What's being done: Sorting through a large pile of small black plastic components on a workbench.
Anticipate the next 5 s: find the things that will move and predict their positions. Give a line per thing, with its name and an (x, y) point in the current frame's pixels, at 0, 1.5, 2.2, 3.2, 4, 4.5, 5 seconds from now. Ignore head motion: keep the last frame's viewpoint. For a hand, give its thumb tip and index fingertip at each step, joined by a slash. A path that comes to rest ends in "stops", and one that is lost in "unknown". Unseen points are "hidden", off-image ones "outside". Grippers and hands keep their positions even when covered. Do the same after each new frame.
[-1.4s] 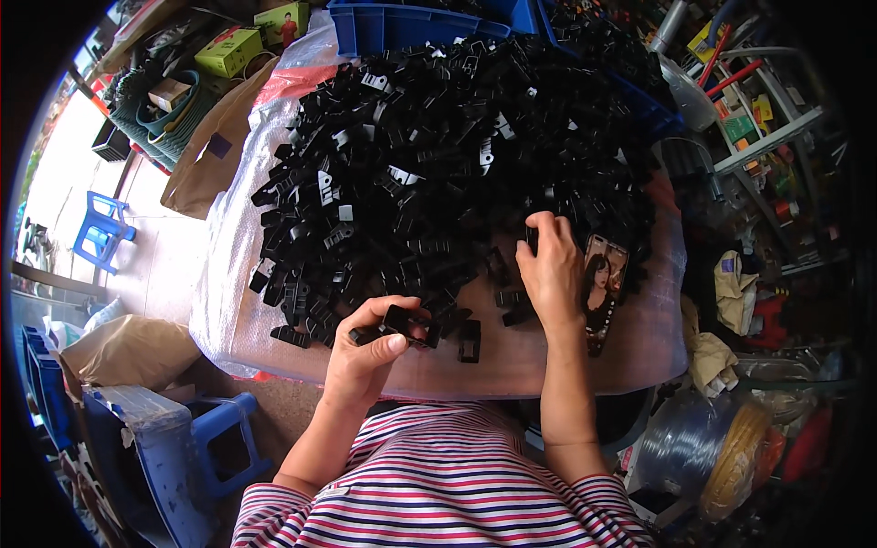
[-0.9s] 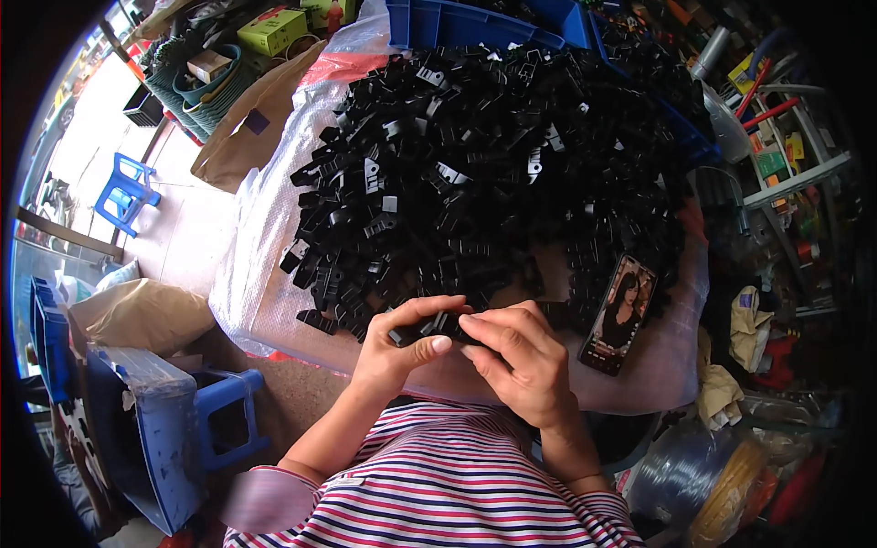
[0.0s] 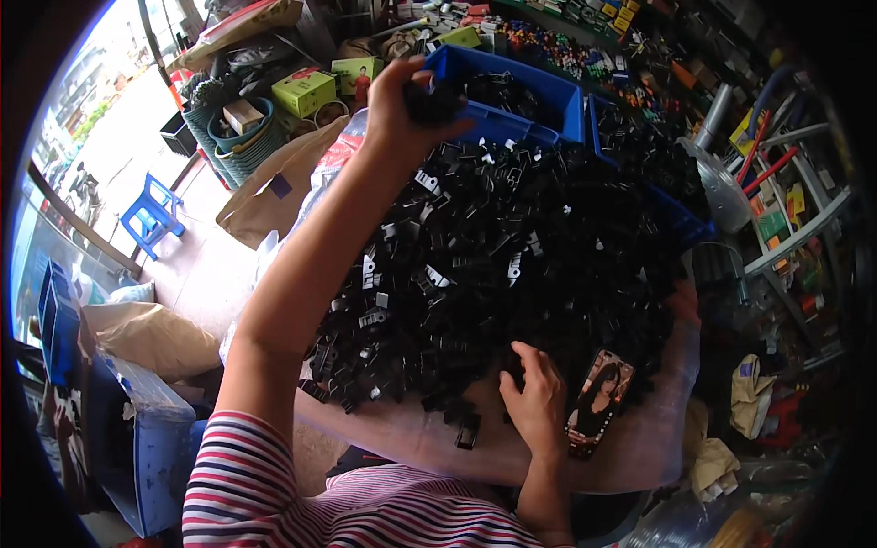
bunch of black plastic clips: hidden (441, 393) (409, 395) (417, 390) (438, 400) (388, 393) (409, 401)
left hand: (417, 57)/(440, 71) (434, 404)/(446, 363) (401, 395)/(418, 363) (400, 401)/(418, 369) (429, 416)/(442, 379) (381, 391)/(399, 368) (432, 410)/(426, 382)
right hand: (508, 373)/(517, 344) (453, 414)/(456, 390) (518, 342)/(530, 315) (500, 373)/(499, 357) (440, 420)/(460, 394) (494, 389)/(496, 368) (503, 368)/(509, 348)

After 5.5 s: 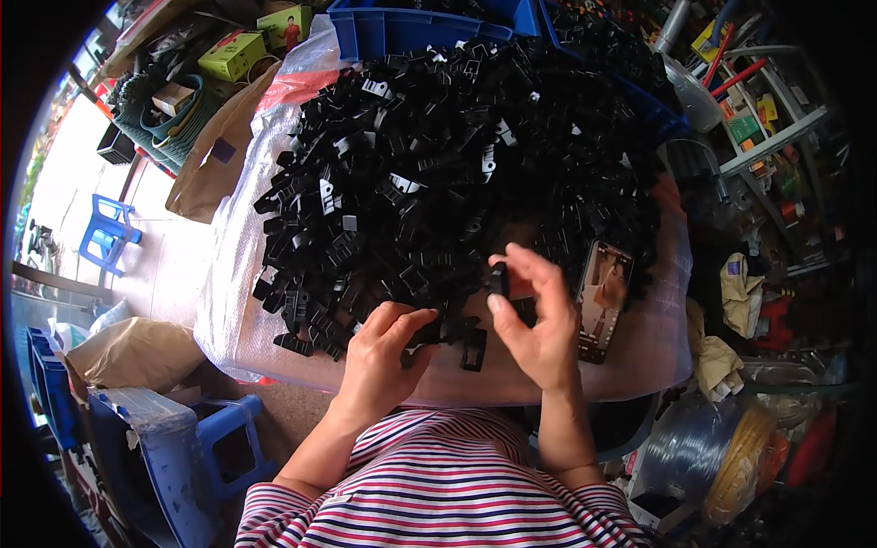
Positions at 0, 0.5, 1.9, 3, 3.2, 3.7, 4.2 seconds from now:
bunch of black plastic clips: (425, 333) (420, 330) (376, 321) hidden hidden hidden hidden
small black plastic insert: (499, 279) (436, 330) hidden hidden hidden hidden hidden
small black plastic insert: hidden hidden hidden hidden (494, 316) (496, 327) (497, 339)
left hand: (427, 348)/(427, 313) (419, 353)/(423, 313) (333, 295)/(380, 268) (467, 299)/(463, 265) (451, 300)/(452, 254) (439, 354)/(430, 304) (439, 351)/(437, 305)
right hand: (496, 299)/(506, 254) (433, 352)/(441, 319) (450, 329)/(482, 272) (494, 324)/(493, 305) (522, 320)/(518, 305) (499, 334)/(494, 311) (485, 365)/(497, 328)

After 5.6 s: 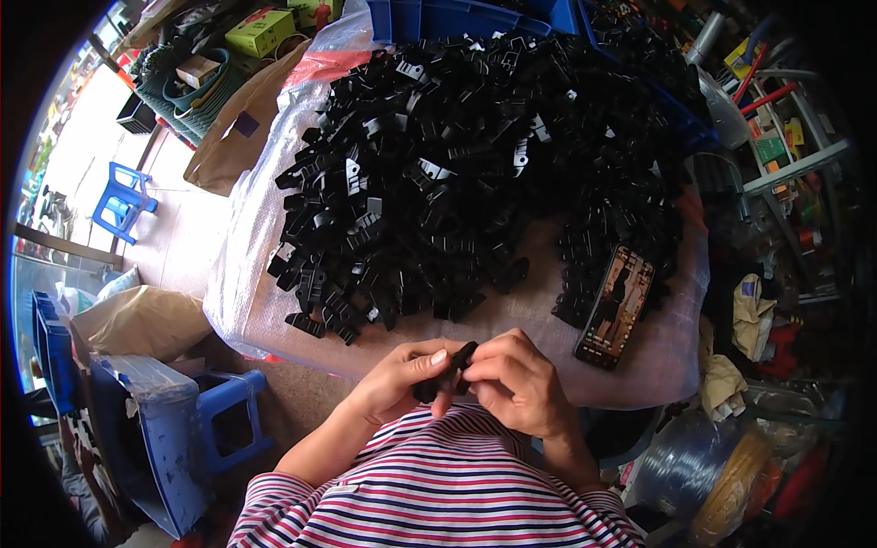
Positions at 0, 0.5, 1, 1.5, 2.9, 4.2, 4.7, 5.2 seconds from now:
bunch of black plastic clips: (447, 373) (450, 349) (455, 337) (460, 325) (420, 358) (445, 334) (452, 333) (429, 336)
small black plastic insert: hidden hidden hidden hidden (515, 302) (514, 304) (475, 330) hidden
left hand: (446, 357)/(469, 351) (440, 355)/(461, 321) (446, 348)/(456, 315) (458, 347)/(457, 306) (441, 346)/(442, 342) (446, 341)/(446, 315) (461, 352)/(454, 322) (452, 350)/(445, 318)
right hand: (480, 374)/(472, 366) (565, 255)/(565, 230) (539, 257)/(541, 239) (466, 344)/(483, 318) (508, 314)/(517, 289) (515, 310)/(531, 283) (480, 350)/(494, 329) (461, 354)/(467, 327)

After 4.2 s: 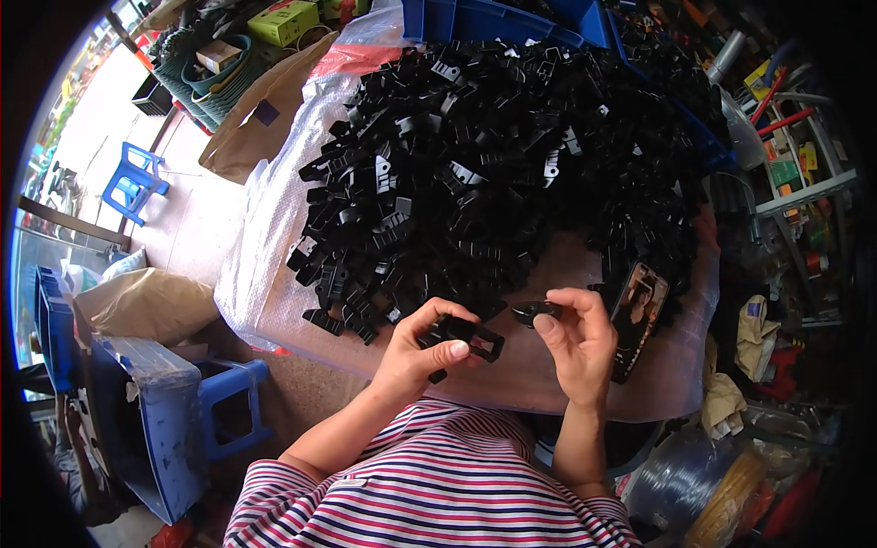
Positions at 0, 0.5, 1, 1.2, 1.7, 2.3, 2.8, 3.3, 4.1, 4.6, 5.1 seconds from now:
bunch of black plastic clips: (466, 338) (473, 338) (450, 340) (457, 346) (435, 342) (406, 243) hidden hidden hidden hidden hidden
bunch of black plastic clips: hidden hidden hidden hidden hidden hidden hidden hidden (502, 328) (484, 334) (405, 303)
small black plastic insert: (536, 312) (496, 337) hidden hidden hidden hidden hidden hidden hidden hidden hidden
small black plastic insert: hidden hidden hidden hidden hidden hidden (524, 308) (518, 323) (539, 321) (497, 334) hidden
left hand: (468, 347)/(467, 320) (482, 358)/(474, 327) (473, 356)/(467, 323) (467, 355)/(460, 329) (401, 311)/(452, 303) (367, 193)/(425, 188) outside (444, 304)/(465, 272) (490, 343)/(493, 300) (480, 349)/(480, 308) (438, 324)/(438, 302)
right hand: (536, 319)/(553, 293) (501, 356)/(516, 337) (481, 360)/(490, 333) (482, 361)/(487, 330) (554, 328)/(564, 300) (558, 288)/(557, 273) (581, 295)/(583, 283) (517, 335)/(519, 316) (532, 341)/(544, 313) (489, 356)/(506, 325) (548, 304)/(560, 281)

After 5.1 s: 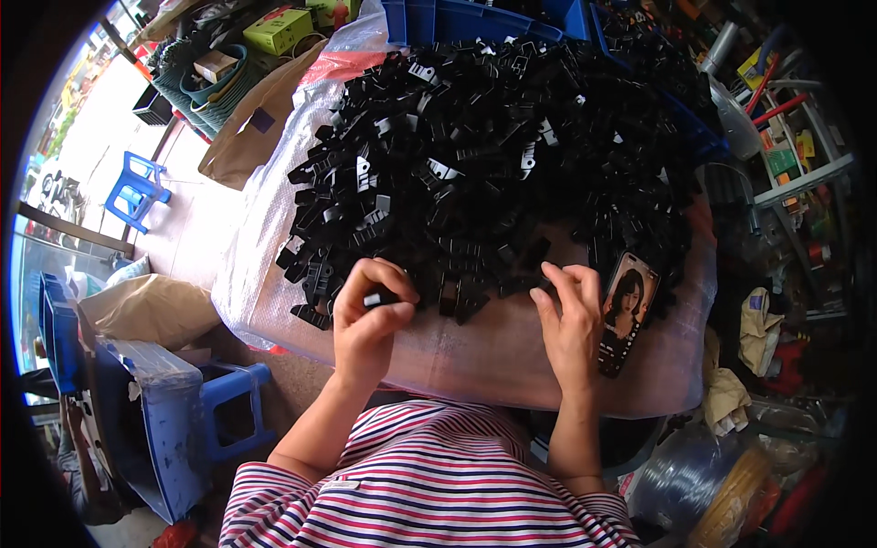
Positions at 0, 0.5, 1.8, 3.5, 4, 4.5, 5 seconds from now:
bunch of black plastic clips: (382, 297) hidden (450, 325) (406, 298) (445, 311) (442, 318) (482, 350)
left hand: (415, 318)/(415, 296) (442, 327)/(448, 310) (460, 334)/(459, 297) (426, 315)/(424, 272) (462, 332)/(458, 282) (456, 326)/(453, 286) (489, 352)/(496, 323)
right hand: (534, 298)/(545, 275) (551, 305)/(554, 287) (459, 341)/(474, 306) (472, 328)/(489, 287) (472, 336)/(488, 303) (464, 332)/(472, 296) (595, 364)/(611, 351)

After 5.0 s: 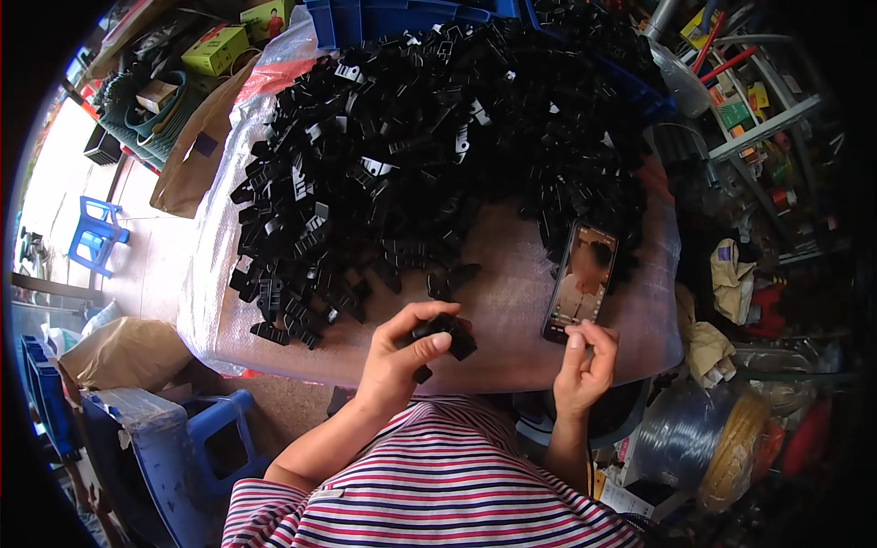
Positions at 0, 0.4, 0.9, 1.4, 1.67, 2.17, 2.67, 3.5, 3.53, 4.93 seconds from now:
bunch of black plastic clips: (443, 340) (439, 336) (346, 280) outside hidden hidden hidden hidden hidden hidden
small black plastic insert: hidden hidden hidden hidden (473, 300) (471, 279) (474, 278) (477, 281) (477, 281) (494, 323)
left hand: (450, 341)/(454, 310) (443, 333)/(452, 305) (290, 251)/(350, 224) outside (418, 70)/(434, 77) (389, 328)/(400, 306) (397, 306)/(414, 281) (367, 296)/(376, 266) (367, 296)/(375, 267) (419, 344)/(423, 307)
right hand: (564, 338)/(578, 322) (579, 339)/(584, 329) (535, 292)/(532, 277) (458, 303)/(456, 286) (466, 304)/(467, 286) (466, 283)/(470, 271) (467, 286)/(469, 265) (474, 284)/(479, 269) (476, 284)/(479, 269) (489, 332)/(507, 304)

